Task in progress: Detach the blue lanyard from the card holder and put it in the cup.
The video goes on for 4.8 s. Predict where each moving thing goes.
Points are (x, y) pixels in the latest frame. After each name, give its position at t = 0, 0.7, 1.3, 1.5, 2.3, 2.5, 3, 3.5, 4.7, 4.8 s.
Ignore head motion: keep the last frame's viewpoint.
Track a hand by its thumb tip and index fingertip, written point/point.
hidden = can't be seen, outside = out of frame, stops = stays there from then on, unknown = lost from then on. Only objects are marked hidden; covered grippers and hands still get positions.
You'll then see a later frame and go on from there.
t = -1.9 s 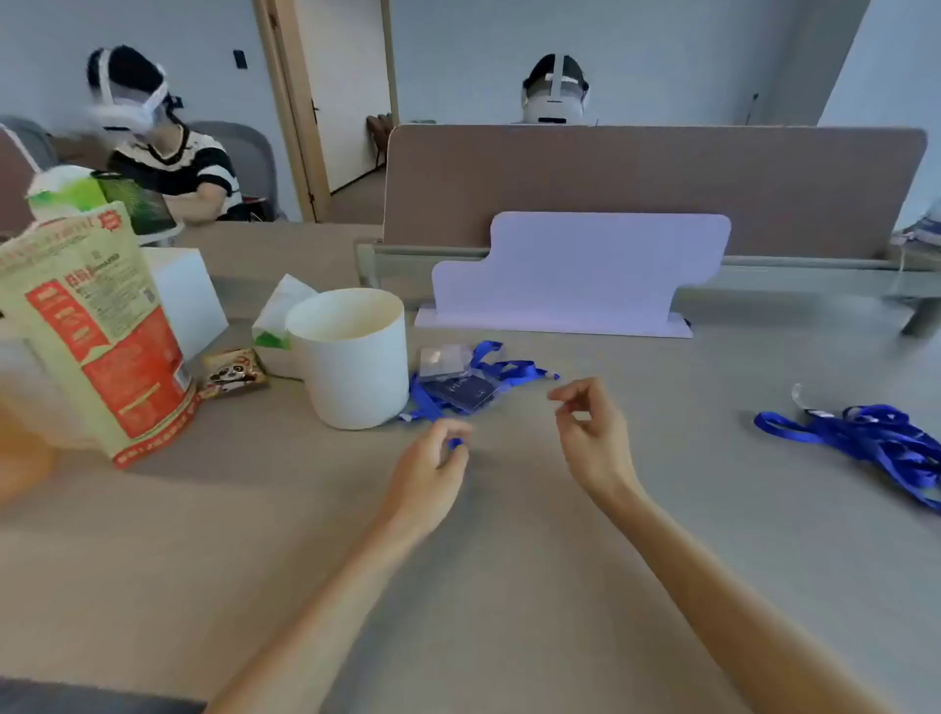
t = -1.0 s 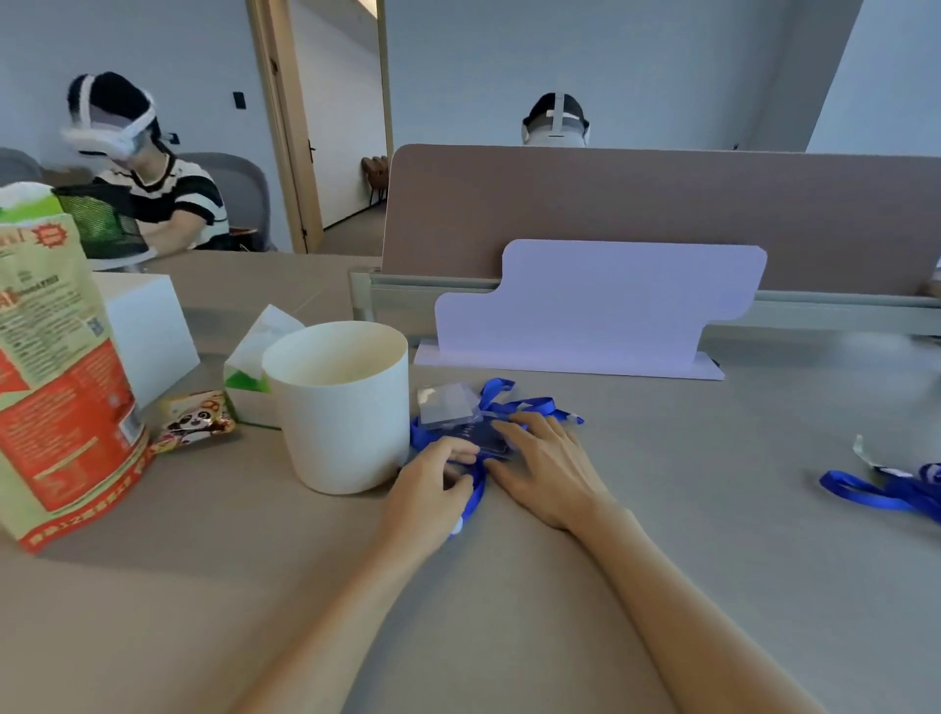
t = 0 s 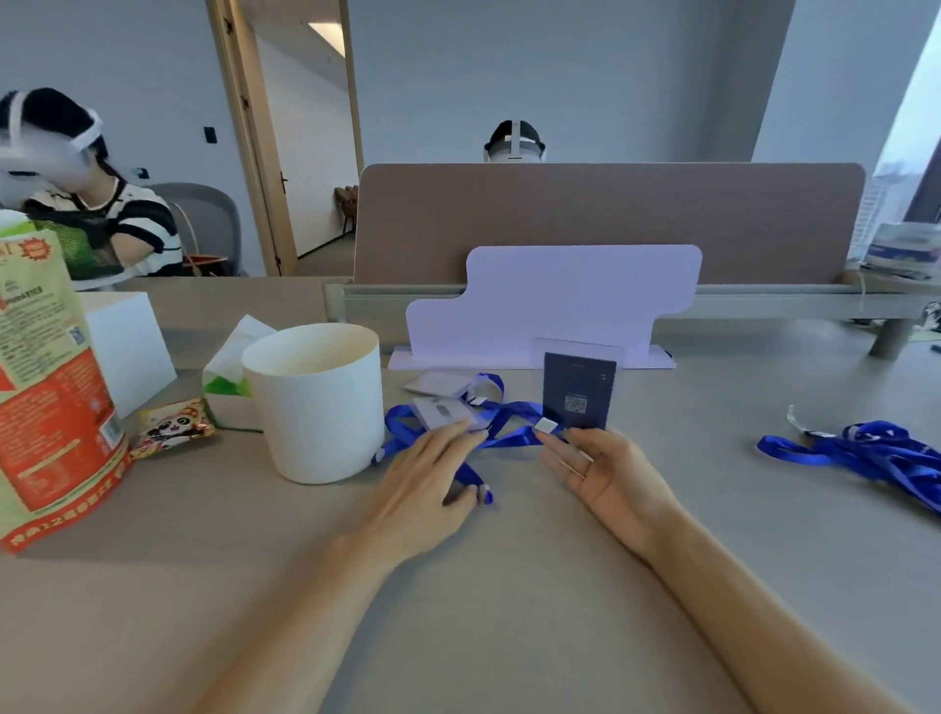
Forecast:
clear card holder with dark blue card: (576, 387) (636, 358) (652, 362) (648, 358) (625, 364) (606, 376) (516, 463) (490, 439) (473, 503) (469, 494)
blue lanyard with round white fastener: (497, 434) (512, 407) (562, 469) (572, 478) (507, 466) (501, 465) (447, 536) (441, 523) (645, 608) (644, 608)
left hand: (475, 479)/(484, 429) (456, 438)/(451, 417) (497, 425)/(502, 399) (539, 483)/(541, 444) (443, 450)/(460, 434) (450, 443)/(461, 422) (502, 458)/(487, 410) (454, 419)/(457, 421) (487, 501)/(500, 476) (499, 502)/(498, 481)
right hand: (563, 437)/(566, 424) (626, 397)/(619, 392) (641, 398)/(635, 398) (636, 396)/(631, 395) (628, 417)/(620, 402) (615, 421)/(614, 408) (568, 450)/(567, 449) (593, 447)/(556, 418) (525, 496)/(531, 493) (522, 493)/(526, 491)

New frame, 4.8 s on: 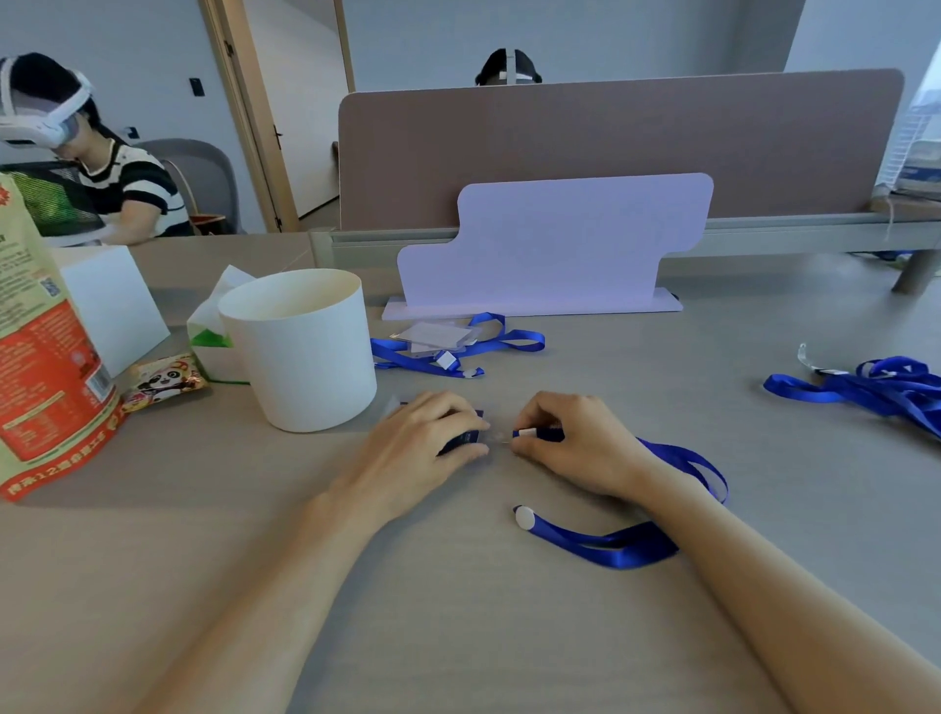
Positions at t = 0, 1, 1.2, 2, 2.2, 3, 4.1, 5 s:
clear card holder with dark blue card: (454, 436) (426, 394) (443, 381) (504, 391) (526, 378) (497, 369) (472, 415) (472, 415)
blue lanyard with round white fastener: (635, 545) (624, 547) (627, 547) (619, 550) (630, 548) (629, 557) (637, 563) (496, 471)
left hand: (488, 445)/(489, 425) (484, 420)/(486, 428) (488, 423)/(475, 427) (465, 432)/(464, 438) (445, 430)/(463, 429) (465, 381)/(475, 368) (526, 448)/(532, 423) (454, 389)/(467, 396)
right hand: (513, 435)/(518, 434) (513, 428)/(556, 414) (519, 431)/(562, 418) (506, 425)/(562, 419) (564, 397)/(615, 395) (519, 386)/(517, 397) (561, 334)/(567, 341) (532, 389)/(522, 375)

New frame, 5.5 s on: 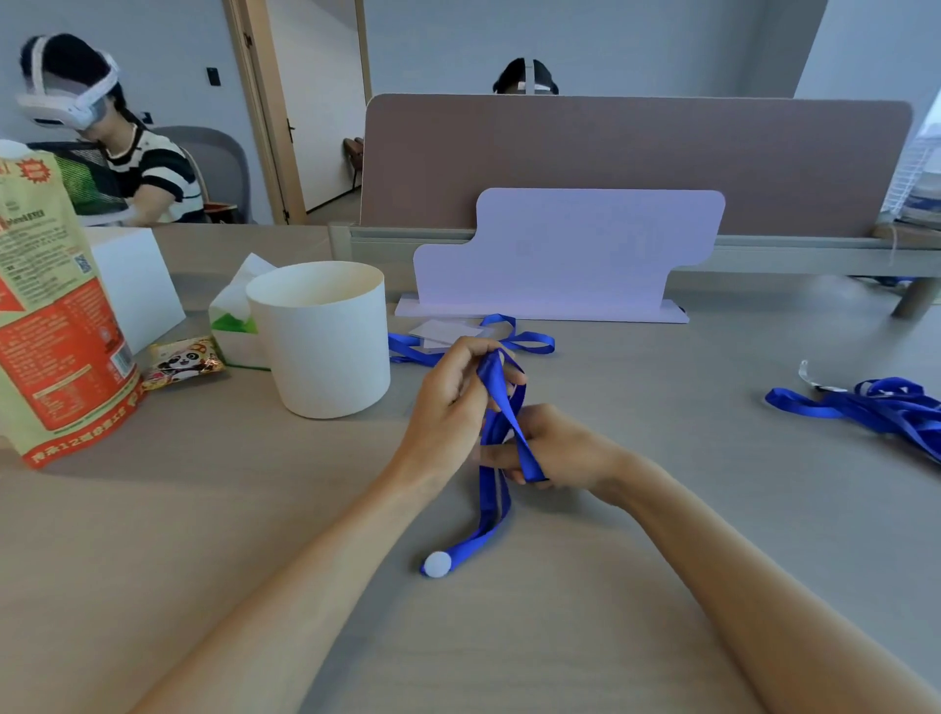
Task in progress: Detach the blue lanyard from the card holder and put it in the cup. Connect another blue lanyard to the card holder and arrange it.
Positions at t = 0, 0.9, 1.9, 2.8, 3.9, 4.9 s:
blue lanyard with round white fastener: (497, 442) (308, 207) hidden hidden hidden hidden
blue lanyard with white clip: (820, 405) (820, 405) (820, 405) (851, 404) (799, 367) (573, 393)
left hand: (472, 383)/(505, 360) (261, 240)/(293, 209) (470, 418)/(492, 395) (815, 410)/(815, 378) (734, 306)/(757, 285) (535, 415)/(540, 383)
right hand: (474, 451)/(507, 457) (345, 176)/(329, 186) (576, 395)/(544, 374) (916, 446)/(905, 422) outside (630, 431)/(600, 394)

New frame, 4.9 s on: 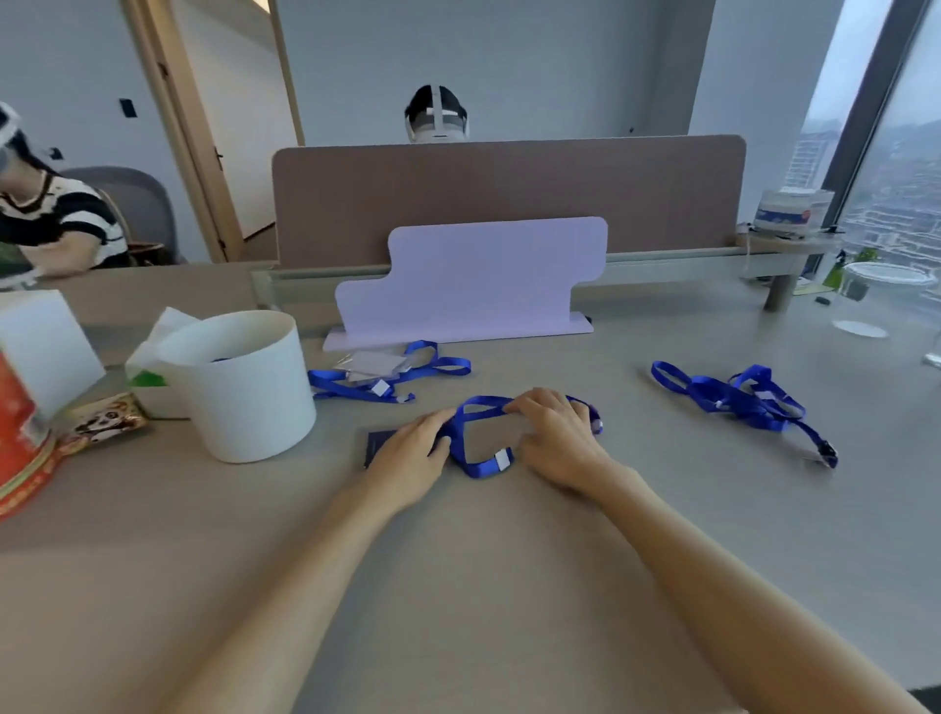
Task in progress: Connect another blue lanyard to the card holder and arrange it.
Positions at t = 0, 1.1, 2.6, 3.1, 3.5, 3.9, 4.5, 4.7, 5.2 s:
clear card holder with dark blue card: (382, 446) (382, 446) (410, 456) (404, 463) (388, 493) (394, 481) (391, 491) (401, 512) (430, 538)
blue lanyard with white clip: (482, 411) (438, 458) (516, 409) (510, 408) (505, 413) (505, 411) (498, 411) stops
left hand: (446, 436)/(451, 406) (421, 412)/(426, 418) (422, 470)/(406, 416) (419, 486)/(394, 432) (415, 468)/(408, 409) (414, 450)/(415, 397) (414, 443)/(422, 423) (421, 451)/(417, 438) (426, 467)/(430, 474)
right hand: (529, 441)/(504, 410) (440, 442)/(433, 425) (465, 443)/(458, 446) (447, 445)/(446, 437) (455, 444)/(450, 452) (454, 441)/(446, 446) (442, 438)/(434, 439) (440, 436)/(439, 438) (435, 440)/(440, 442)

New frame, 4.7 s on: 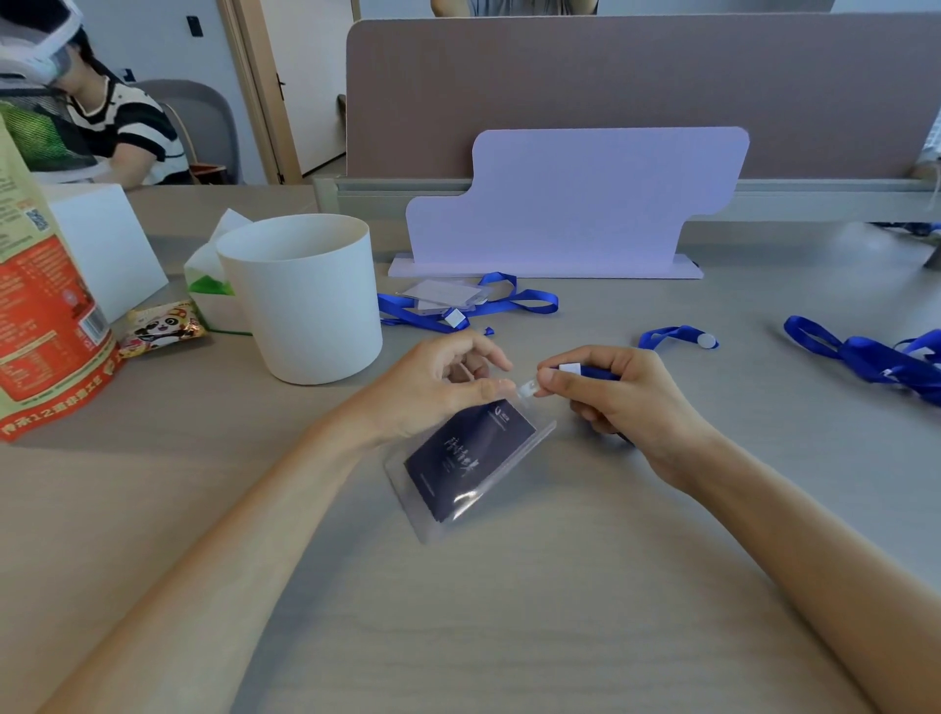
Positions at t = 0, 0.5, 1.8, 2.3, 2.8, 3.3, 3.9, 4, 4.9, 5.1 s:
clear card holder with dark blue card: (469, 458) (501, 490) (489, 487) (483, 492) (474, 489) (545, 395) (649, 372) (651, 353) (720, 294) (713, 293)
blue lanyard with white clip: (653, 340) (653, 341) (649, 348) (645, 350) (639, 356) (656, 402) (773, 443) (796, 426) (934, 478) (889, 444)
left hand: (519, 389)/(512, 374) (524, 409)/(528, 418) (525, 403)/(526, 412) (519, 406)/(528, 417) (522, 417)/(525, 430) (560, 411)/(558, 373) (669, 391)/(660, 396) (671, 371)/(666, 355) (725, 304)/(722, 287) (750, 323)/(753, 310)
right hand: (542, 373)/(539, 376) (537, 378)/(542, 381) (523, 402)/(531, 381) (527, 404)/(553, 372) (527, 417)/(528, 410) (605, 398)/(602, 399) (800, 413)/(772, 424) (828, 386)/(780, 384) (885, 350)/(859, 368) (857, 354)/(858, 394)

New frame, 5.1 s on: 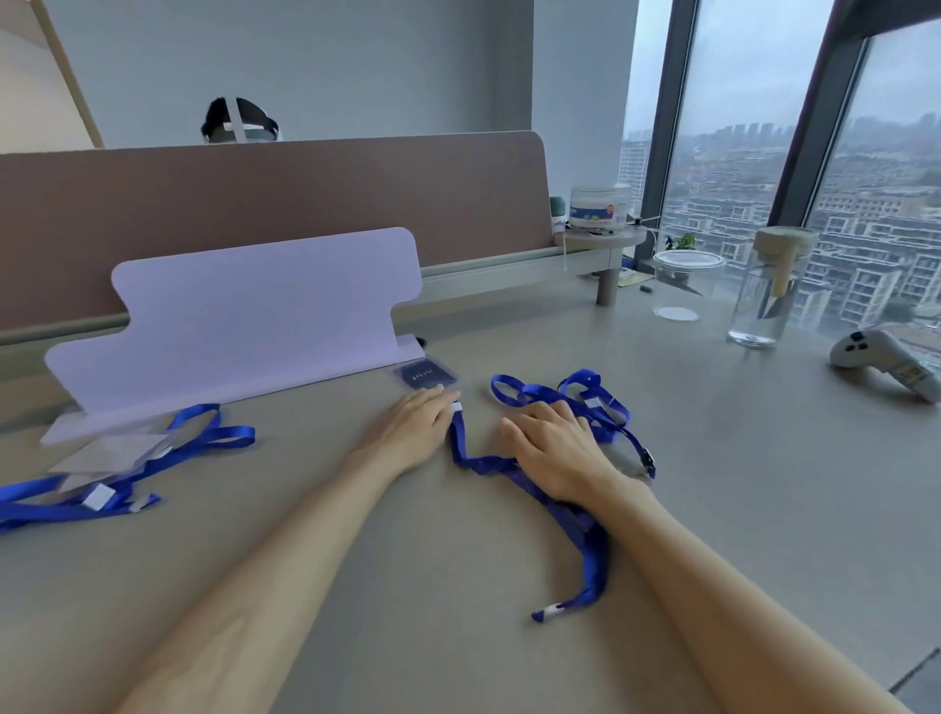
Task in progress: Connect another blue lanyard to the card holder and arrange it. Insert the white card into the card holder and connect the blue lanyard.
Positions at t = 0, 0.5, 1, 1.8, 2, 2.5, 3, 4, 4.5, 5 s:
blue lanyard with white clip: (547, 499) (570, 500) (553, 458) (562, 473) (583, 493) (555, 465) (569, 462) stops
clear card holder with white card: (112, 452) (112, 452) (112, 452) (112, 452) (112, 452) (112, 452) (112, 452) (192, 461) (310, 420) (365, 377)
blue lanyard: (203, 436) (203, 436) (203, 436) (203, 436) (203, 436) (203, 436) (203, 436) (203, 436) (233, 510) (286, 499)
left hand: (445, 403)/(454, 385) (455, 421)/(465, 398) (473, 430)/(473, 408) (491, 453)/(495, 425) (497, 456)/(499, 425) (498, 500)/(492, 459) (178, 610)/(214, 562) (100, 557)/(126, 521) (112, 516)/(115, 483) (178, 515)/(216, 475)
right hand: (508, 423)/(520, 457) (486, 478)/(500, 462) (626, 504)/(636, 512) (766, 606)/(736, 592) (796, 688)/(758, 659) (651, 581)/(638, 542) (256, 566)/(265, 535) (177, 461)/(201, 450) (318, 435)/(312, 462) (356, 427)/(354, 436)

